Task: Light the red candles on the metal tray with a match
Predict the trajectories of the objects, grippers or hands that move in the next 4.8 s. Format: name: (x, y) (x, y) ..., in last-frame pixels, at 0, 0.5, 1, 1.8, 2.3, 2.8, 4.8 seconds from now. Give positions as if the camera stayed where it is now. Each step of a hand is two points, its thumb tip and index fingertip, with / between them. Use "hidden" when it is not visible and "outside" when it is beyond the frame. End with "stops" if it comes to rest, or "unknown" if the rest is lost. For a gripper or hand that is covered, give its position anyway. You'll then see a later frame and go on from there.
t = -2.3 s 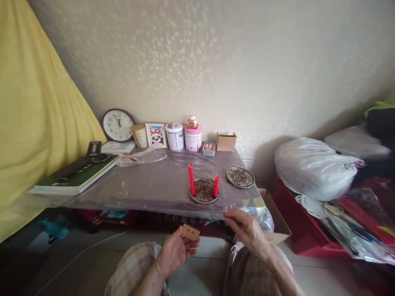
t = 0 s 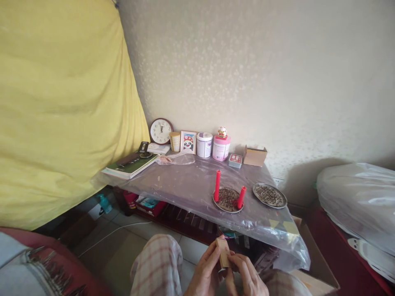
small brown matchbox: (223, 253) (222, 253) (218, 247) (219, 263) (218, 267) (219, 271) (215, 252)
left hand: (218, 248)/(223, 238) (215, 247)/(221, 236) (211, 242)/(221, 240) (213, 252)/(227, 263) (213, 254)/(226, 268) (214, 258)/(227, 272) (207, 242)/(213, 238)
right hand: (232, 269)/(228, 259) (231, 270)/(226, 259) (228, 262)/(225, 255) (231, 242)/(229, 247) (232, 251)/(230, 256) (231, 253)/(227, 260) unknown

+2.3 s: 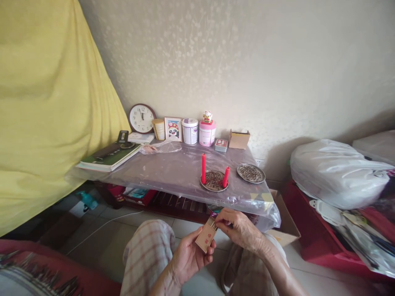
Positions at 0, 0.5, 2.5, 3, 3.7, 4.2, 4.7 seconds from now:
small brown matchbox: (206, 236) (207, 239) (203, 225) (201, 218) (203, 206) (207, 198) (205, 199)
wooden matchstick: hidden hidden hidden hidden (230, 198) (219, 196) (214, 199)
left hand: (201, 227)/(213, 236) (203, 230)/(214, 239) (196, 218)/(201, 214) (192, 212)/(196, 207) (198, 205)/(200, 202) (201, 201)/(206, 194) (201, 200)/(207, 196)

